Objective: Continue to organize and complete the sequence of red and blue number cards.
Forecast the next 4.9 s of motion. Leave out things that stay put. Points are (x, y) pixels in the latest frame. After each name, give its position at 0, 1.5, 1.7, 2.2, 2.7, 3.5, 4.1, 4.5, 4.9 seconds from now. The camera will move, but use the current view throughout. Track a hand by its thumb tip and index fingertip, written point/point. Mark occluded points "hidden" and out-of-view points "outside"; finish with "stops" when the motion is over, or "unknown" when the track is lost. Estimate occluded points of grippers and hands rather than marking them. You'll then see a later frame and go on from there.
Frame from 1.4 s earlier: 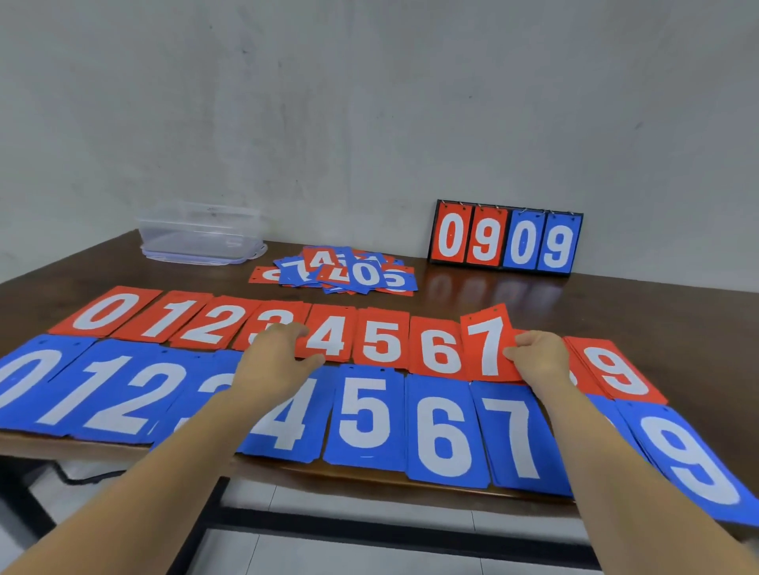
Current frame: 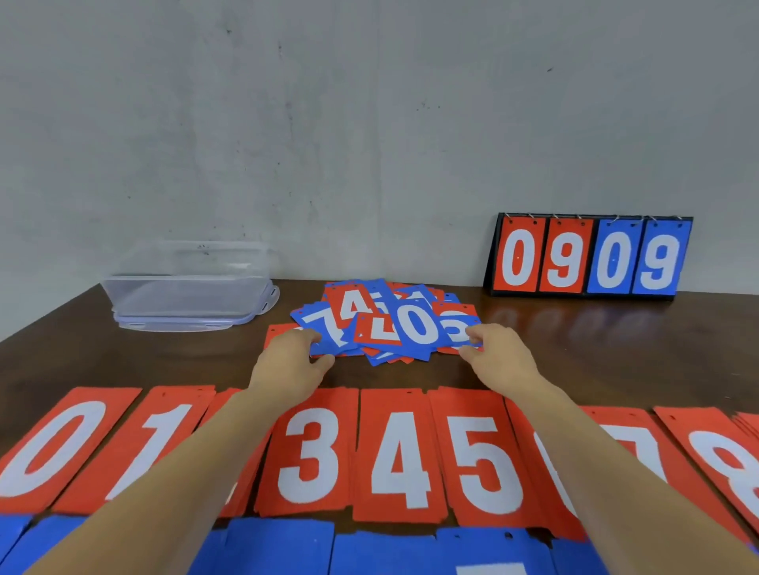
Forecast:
blue 0 card: (416, 325) (386, 338) (385, 329) (377, 314) (348, 305) (183, 396) outside outside outside
blue 8 card: (457, 330) (474, 336) (478, 333) (479, 313) (466, 316) (414, 419) (317, 549) (299, 573) outside
left hand: (329, 353)/(314, 330) (401, 349)/(364, 340) (392, 345)/(363, 330) (369, 324)/(355, 300) (343, 316)/(337, 315) (119, 434)/(122, 442) outside outside outside
right hand: (462, 344)/(468, 325) (467, 353)/(503, 331) (470, 353)/(508, 333) (499, 312)/(504, 306) (494, 313)/(499, 307) (441, 375)/(447, 371) (332, 496)/(358, 472) (310, 528)/(333, 498) outside

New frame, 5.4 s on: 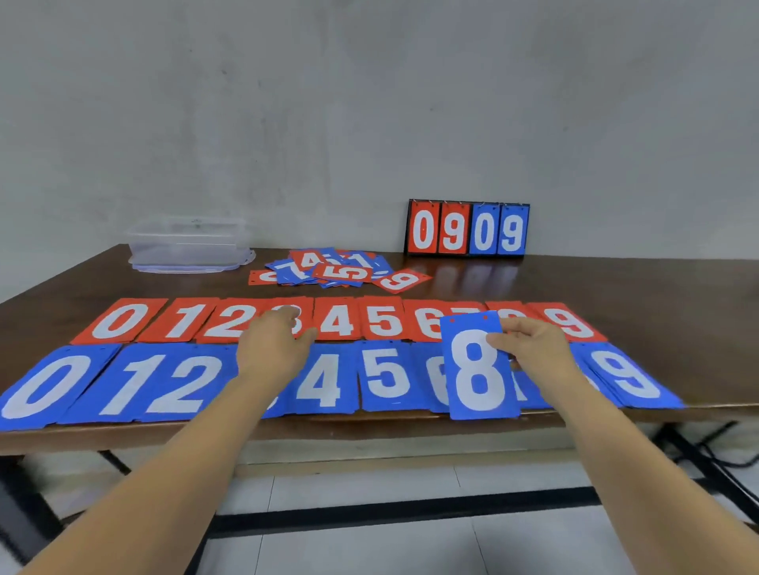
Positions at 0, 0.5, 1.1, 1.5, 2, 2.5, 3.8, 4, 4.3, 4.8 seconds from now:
blue 8 card: (478, 366) (557, 368) stops
red 5 card: (344, 273) (344, 273) (344, 273) (344, 273) (344, 273) (347, 273) (351, 242) (359, 248) (379, 281) (388, 318)
red 9 card: (401, 281) (401, 281) (401, 281) (401, 281) (401, 281) (401, 281) (420, 250) (430, 247) (451, 252) (495, 276)
left hand: (313, 323)/(293, 304) (405, 330)/(379, 311) (435, 338)/(405, 314) (410, 330)/(383, 307) (339, 285)/(322, 275) (348, 268)/(319, 274) (352, 249)/(319, 221) (359, 256)/(331, 230) (371, 278)/(359, 272) (380, 313)/(367, 302)
right hand: (489, 334)/(495, 328) (571, 344)/(573, 329) (542, 347)/(543, 319) (481, 328)/(484, 304) (419, 292)/(432, 281) (394, 281)/(427, 271) (427, 256)/(432, 247) (432, 252)/(441, 245) (460, 258)/(463, 251) (506, 277)/(511, 271)

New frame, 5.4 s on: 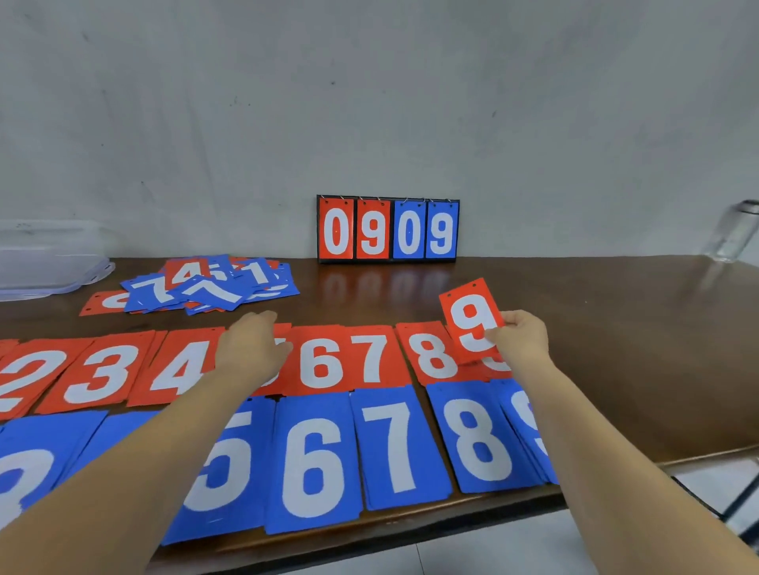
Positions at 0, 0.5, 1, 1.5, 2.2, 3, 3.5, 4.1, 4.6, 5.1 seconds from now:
red 9 card: (474, 321) (479, 348) (489, 348) stops
blue 7 card: (153, 292) (153, 292) (153, 292) (153, 292) (144, 307) (111, 315) (95, 301) (160, 277) (240, 249) (260, 248)
blue 7 card: (215, 292) (215, 292) (215, 292) (215, 292) (229, 290) (256, 291) (248, 273) (257, 269) (268, 253) (280, 248)
left hand: (290, 340)/(268, 308) (308, 350)/(284, 314) (275, 337)/(250, 303) (155, 314)/(143, 291) (122, 310)/(114, 329) (106, 311)/(77, 303) (80, 309)/(60, 284) (110, 273)/(113, 267) (212, 253)/(211, 256) (230, 251)/(224, 255)
right hand: (487, 330)/(494, 317) (498, 348)/(508, 325) (388, 323)/(397, 290) (258, 301)/(271, 277) (227, 297)/(250, 301) (251, 303)/(279, 282) (258, 272)/(263, 271) (266, 267)/(272, 266) (278, 248)/(279, 250) (286, 248)/(279, 248)

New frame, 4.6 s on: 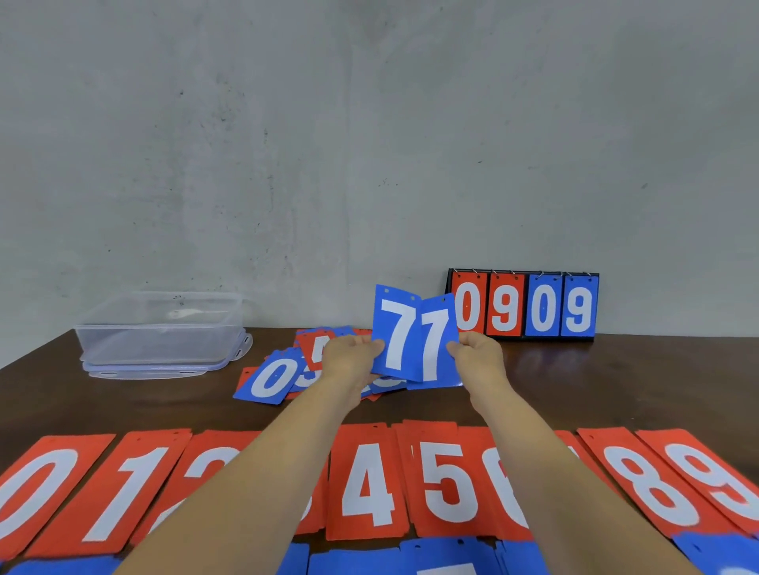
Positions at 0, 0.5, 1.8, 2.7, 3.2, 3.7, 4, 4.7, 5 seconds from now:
blue 7 card: (397, 333) (419, 332) (453, 355) (468, 368) (474, 374) (524, 406) (584, 454) outside outside
blue 7 card: (435, 343) (453, 339) hidden hidden hidden hidden hidden hidden hidden
red 4 card: (318, 349) (318, 349) (335, 378) (349, 348) (340, 381) (358, 453) (362, 470) (367, 482) (367, 482)
left hand: (382, 342)/(380, 345) (400, 340)/(395, 344) (338, 382)/(317, 397) (355, 363)/(332, 343) (325, 369)/(322, 374) (354, 445)/(338, 446) (352, 469)/(326, 461) (385, 493)/(346, 470) (419, 505)/(373, 465)
right hand: (449, 338)/(447, 340) (458, 339)/(454, 340) (457, 348)/(462, 347) (477, 356)/(479, 360) (481, 364)/(485, 364) (535, 395)/(540, 395) (596, 445)/(597, 447) outside outside

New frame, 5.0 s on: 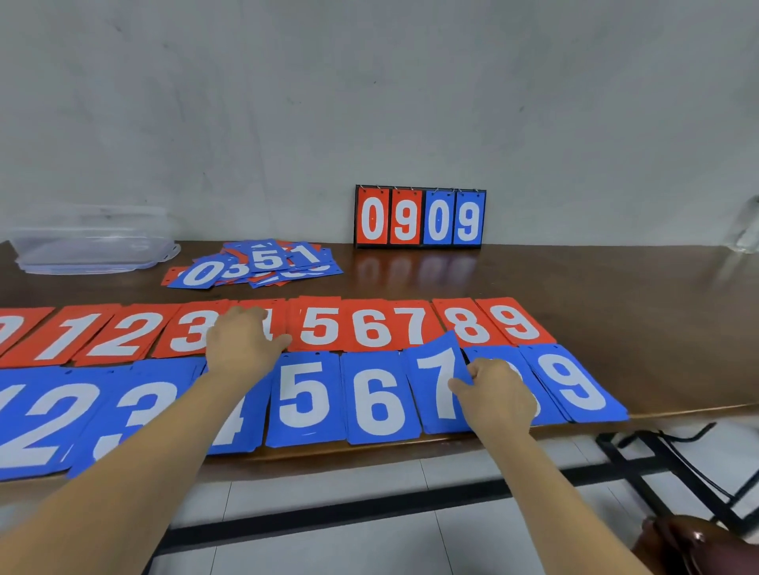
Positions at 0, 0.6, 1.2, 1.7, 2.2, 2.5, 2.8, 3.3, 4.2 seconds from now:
blue 0 card: (203, 273) (203, 273) (203, 273) (201, 268) (219, 276) (226, 282) (226, 284) (222, 276) (166, 244)
blue 5 card: (268, 258) (268, 258) (268, 258) (263, 257) (306, 275) (318, 282) (318, 282) (316, 285) (331, 256)
left hand: (288, 332)/(259, 312) (329, 346)/(307, 321) (258, 300)/(243, 283) (222, 284)/(212, 272) (234, 286)/(233, 287) (230, 279)/(207, 271) (234, 289)/(213, 271) (224, 284)/(210, 260) (155, 252)/(153, 249)
right hand: (457, 374)/(473, 381) (418, 356)/(430, 323) (321, 291)/(332, 268) (255, 271)/(272, 251) (304, 284)/(309, 289) (308, 277)/(330, 265) (299, 279)/(331, 267) (301, 281)/(327, 279) (332, 255)/(335, 254)

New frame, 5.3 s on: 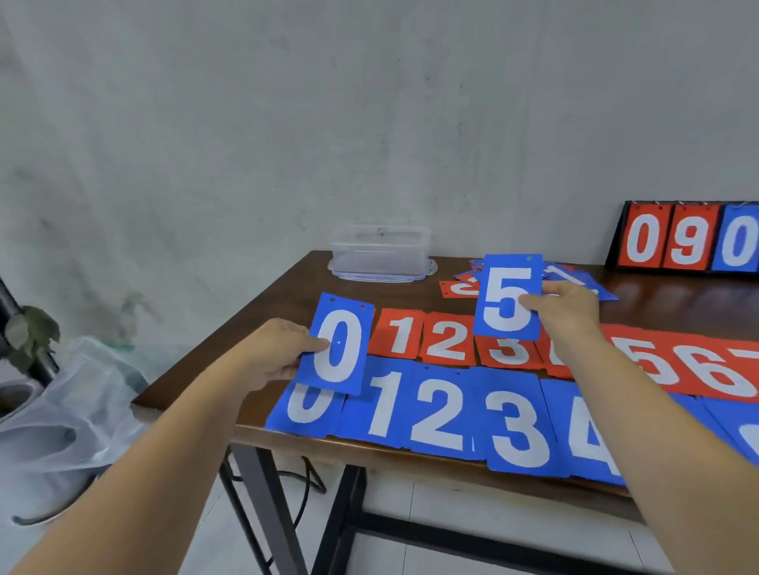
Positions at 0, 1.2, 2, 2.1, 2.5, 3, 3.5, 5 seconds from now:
blue 0 card: (337, 344) (300, 386) (300, 386) (300, 386) (300, 386) (300, 386) hidden hidden
blue 5 card: (509, 298) (557, 384) (645, 435) (645, 435) (645, 435) (645, 435) hidden hidden
blue 4 card: (518, 270) (518, 270) (518, 270) (518, 270) (518, 270) (518, 270) (517, 271) (573, 319)
left hand: (332, 342)/(328, 350) (411, 375)/(384, 352) (549, 410)/(501, 368) (564, 421)/(516, 371) (570, 357)/(531, 319) (518, 301)/(497, 293) (521, 299)/(503, 283) (506, 300)/(482, 278)
right hand: (518, 296)/(530, 286) (580, 389)/(592, 375) (716, 440)/(727, 409) (699, 435)/(720, 393) (645, 367)/(668, 323) (584, 303)/(595, 281) (524, 281)/(529, 269) (558, 296)/(581, 286)

